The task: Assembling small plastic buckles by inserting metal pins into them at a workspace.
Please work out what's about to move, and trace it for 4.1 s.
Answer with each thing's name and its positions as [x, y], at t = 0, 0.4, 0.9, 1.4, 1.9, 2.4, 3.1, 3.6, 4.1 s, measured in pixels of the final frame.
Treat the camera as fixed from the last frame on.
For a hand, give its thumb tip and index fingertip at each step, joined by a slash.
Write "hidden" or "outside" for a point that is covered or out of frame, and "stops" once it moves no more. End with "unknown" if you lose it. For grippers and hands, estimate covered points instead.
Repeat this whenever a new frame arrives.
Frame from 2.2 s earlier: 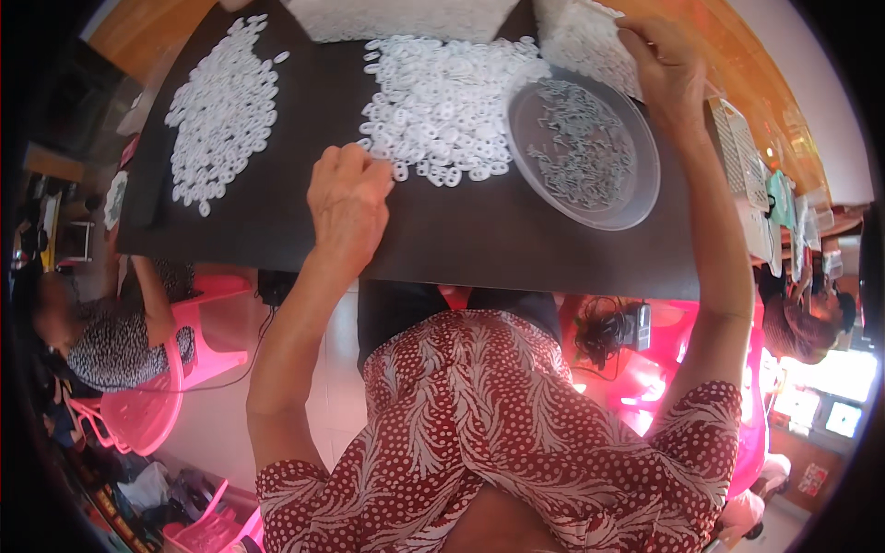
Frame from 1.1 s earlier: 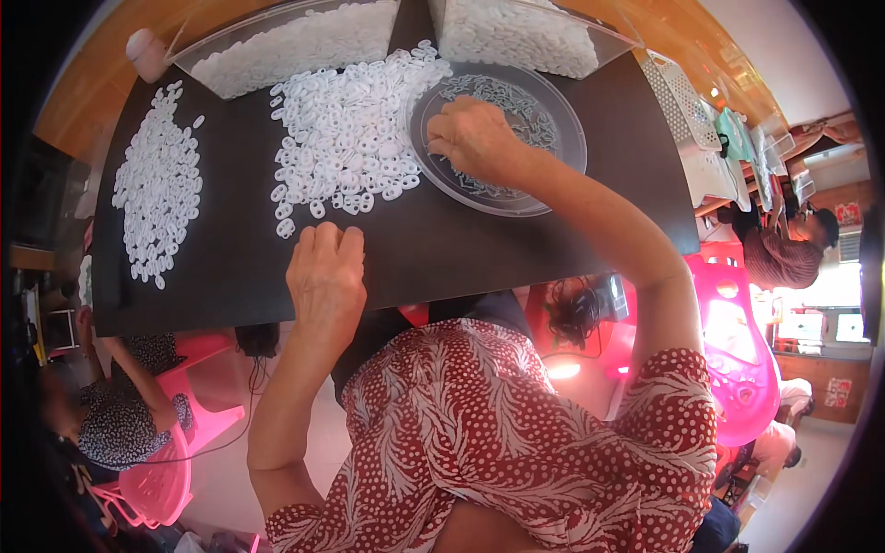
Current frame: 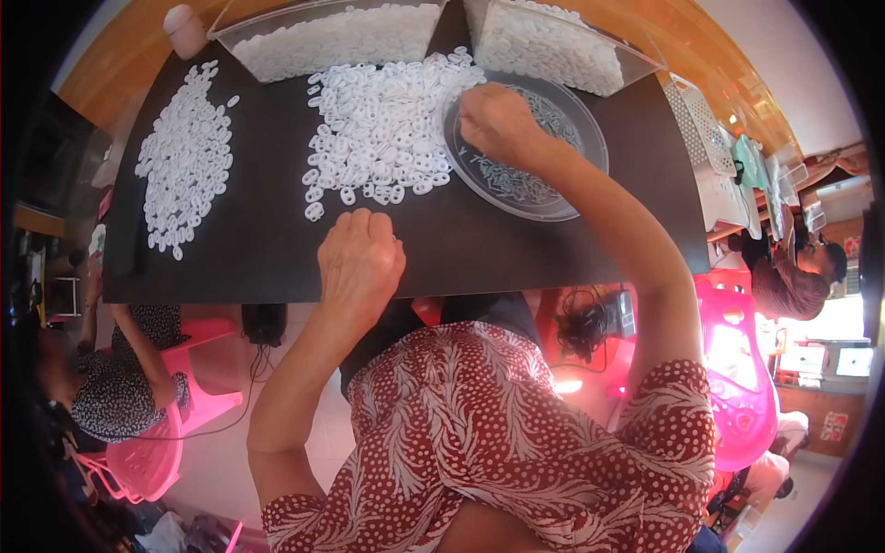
white plastic buckle insert: hidden hidden hidden [380, 256] [370, 258] [369, 258] [371, 267] [365, 262] [359, 271]
small metal pin: hidden [423, 223] [396, 248] [389, 241] [377, 255] [379, 258] [379, 262] [374, 258] [367, 269]
left hand: [391, 241]/[385, 239] [393, 244]/[395, 231] [389, 247]/[391, 250] [376, 251]/[379, 239] [368, 257]/[368, 243] [371, 259]/[358, 225] [372, 264]/[362, 233] [365, 262]/[347, 234] [360, 271]/[346, 241]
right hand: [468, 118]/[474, 116] [437, 224]/[439, 214] [411, 244]/[410, 243] [402, 238]/[400, 234] [389, 257]/[390, 250] [389, 257]/[389, 226] [386, 261]/[382, 243] [382, 262]/[379, 252] [374, 270]/[375, 264]

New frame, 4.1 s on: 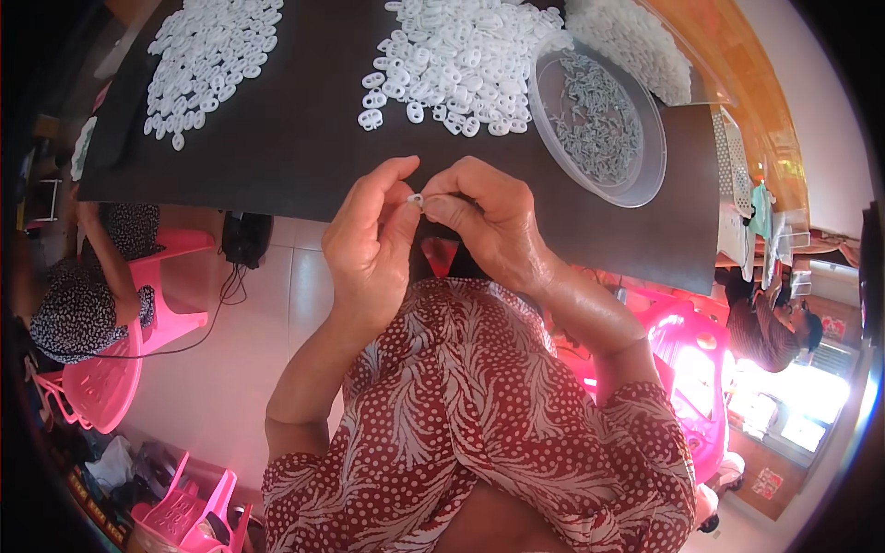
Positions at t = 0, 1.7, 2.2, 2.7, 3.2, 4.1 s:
white plastic buckle insert: [415, 202] [404, 183] [409, 184] [423, 189] [422, 192] [417, 206]
white oval buckle shell: [415, 112] [419, 164] [417, 174] [423, 178] [422, 179] [415, 193]
small metal pin: [425, 202] [412, 176] hidden hidden hidden hidden
left hand: [415, 202]/[409, 163] [401, 184]/[397, 164] [409, 186]/[407, 155] [412, 187]/[413, 161] [410, 191]/[412, 165] [392, 205]/[395, 178]
right hand: [433, 205]/[435, 198] [436, 167]/[433, 157] [432, 183]/[431, 168] [432, 201]/[433, 169] [437, 195]/[431, 165] [424, 216]/[429, 177]

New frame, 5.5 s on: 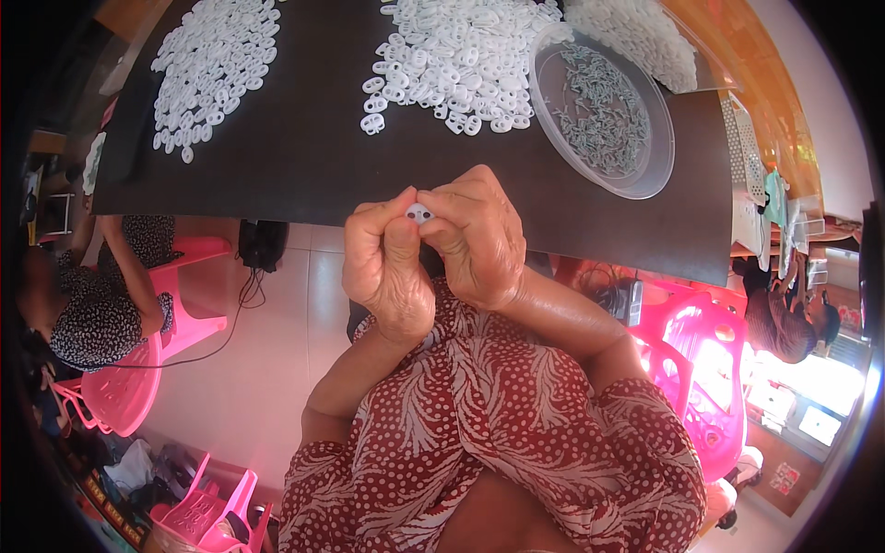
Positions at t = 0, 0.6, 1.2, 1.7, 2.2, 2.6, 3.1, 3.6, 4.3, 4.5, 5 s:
white oval buckle shell: [419, 213] [670, 9] hidden hidden hidden hidden hidden hidden hidden hidden hidden
white plastic buckle insert: hidden hidden [401, 149] [410, 145] [418, 164] [425, 180] [456, 187] [492, 148] hidden hidden hidden
small metal pin: hidden hidden hidden hidden hidden hidden hidden hidden [492, 149] [480, 147] [462, 162]
left hand: [406, 225]/[411, 199] [365, 133]/[361, 114] [385, 126]/[380, 115] [396, 147]/[400, 136] [402, 171]/[412, 158] [425, 182]/[423, 173] [458, 185]/[455, 180] [509, 156]/[507, 145] [484, 154]/[481, 150] [472, 153]/[468, 152] [454, 162]/[451, 162]
right hand: [414, 225]/[428, 197] [673, 24]/[678, 16] [671, 3]/[670, 4] [654, 25]/[656, 16] [560, 108]/[560, 100] [545, 101]/[550, 102] [561, 105]/[556, 95] [564, 120]/[560, 100] [499, 156]/[499, 127] [490, 156]/[491, 131] [473, 165]/[472, 135]

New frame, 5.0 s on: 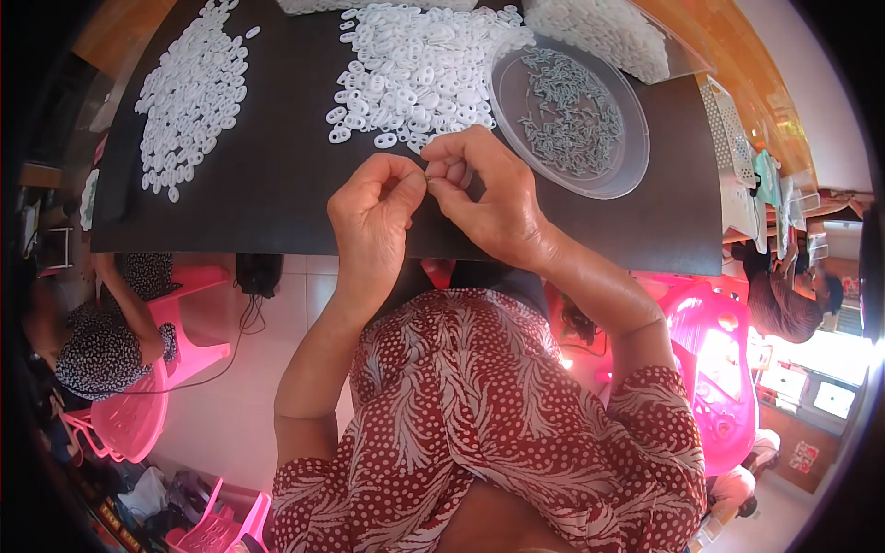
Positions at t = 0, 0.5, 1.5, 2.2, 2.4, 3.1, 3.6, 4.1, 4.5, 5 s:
white plastic buckle insert: hidden hidden [424, 211] [417, 213] [402, 209] [402, 214] [406, 218] [394, 213] [391, 205] [361, 216]
small metal pin: [427, 178] [446, 177] [431, 195] [425, 209] [423, 211] [416, 216] [415, 219] [402, 213] [403, 199] [369, 211]
left hand: [420, 178]/[417, 179] [400, 159]/[400, 153] [419, 193]/[423, 193] [404, 205]/[411, 199] [404, 210]/[408, 197] [406, 219]/[405, 199] [410, 222]/[407, 203] [400, 216]/[398, 196] [393, 210]/[387, 186] [355, 221]/[350, 198]
right hand: [439, 180]/[433, 150] [459, 180]/[453, 160] [449, 192]/[447, 184] [440, 212]/[437, 206] [438, 212]/[435, 207] [429, 218]/[429, 214] [425, 222]/[426, 218] [414, 214]/[415, 216] [425, 205]/[420, 193] [373, 147]/[362, 137]

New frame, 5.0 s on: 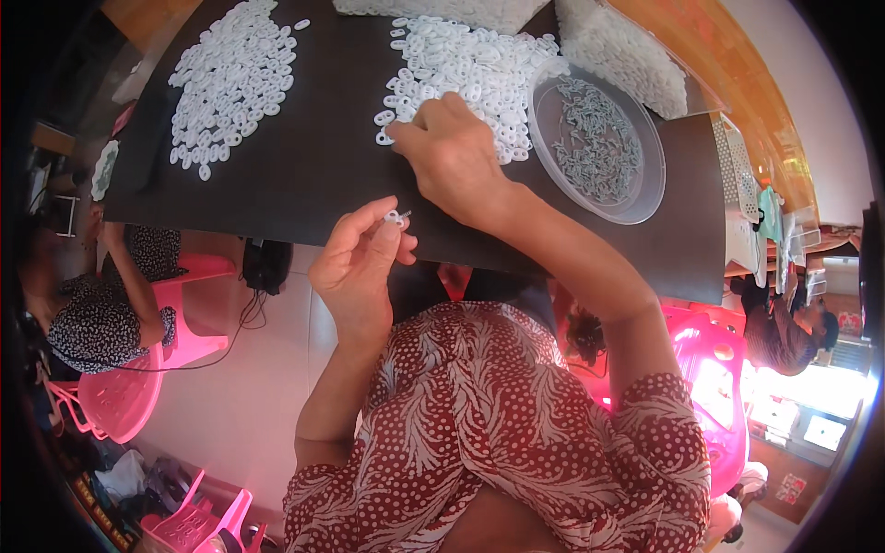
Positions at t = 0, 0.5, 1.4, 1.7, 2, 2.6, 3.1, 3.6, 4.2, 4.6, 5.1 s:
white plastic buckle insert: [397, 218] [392, 219] [444, 218] [441, 216] [444, 216] [456, 217] [467, 223] [471, 225] [465, 230] [459, 238] [455, 247]
small metal pin: [407, 214] [403, 215] [456, 212] [452, 211] [451, 213] hidden hidden hidden hidden hidden hidden
white oval buckle shell: [384, 137] [398, 165] [469, 200] [463, 198] [459, 201] [465, 210] [471, 214] [474, 214] [466, 218] [460, 229] [458, 237]
left hand: [393, 222]/[389, 199] [387, 223]/[386, 200] [449, 222]/[443, 198] [447, 219]/[439, 198] [447, 224]/[442, 200] [460, 223]/[449, 193] [461, 218]/[461, 197] [454, 215]/[458, 202] [450, 225]/[452, 200] [441, 240]/[446, 219] [434, 252]/[440, 226]
right hand: [412, 155]/[403, 143] [412, 174]/[415, 158] [479, 199]/[467, 186] [473, 199]/[465, 186] [469, 201]/[463, 191] [476, 217]/[472, 200] [479, 234]/[476, 204] [472, 236]/[479, 200] [465, 245]/[473, 207] [457, 248]/[470, 210] [451, 255]/[465, 218]

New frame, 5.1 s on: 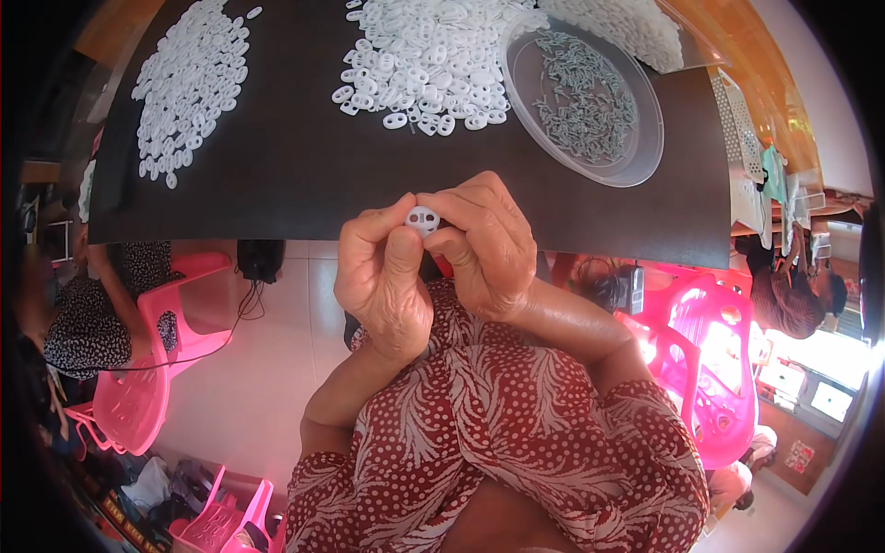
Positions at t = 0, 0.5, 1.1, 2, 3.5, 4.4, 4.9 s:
white oval buckle shell: [422, 218] [408, 226] outside hidden hidden hidden hidden
small metal pin: hidden hidden hidden hidden [433, 160] [419, 178] [420, 188]
left hand: [398, 236]/[405, 206] [394, 235]/[394, 209] [407, 148]/[407, 130] [389, 155]/[389, 144] [343, 133]/[339, 130] [403, 184]/[399, 166] [408, 197]/[406, 186]
right hand: [420, 237]/[430, 195] [409, 236]/[417, 203] outside [447, 140]/[432, 130] [445, 159]/[443, 146] [432, 180]/[431, 157] [428, 193]/[427, 173]

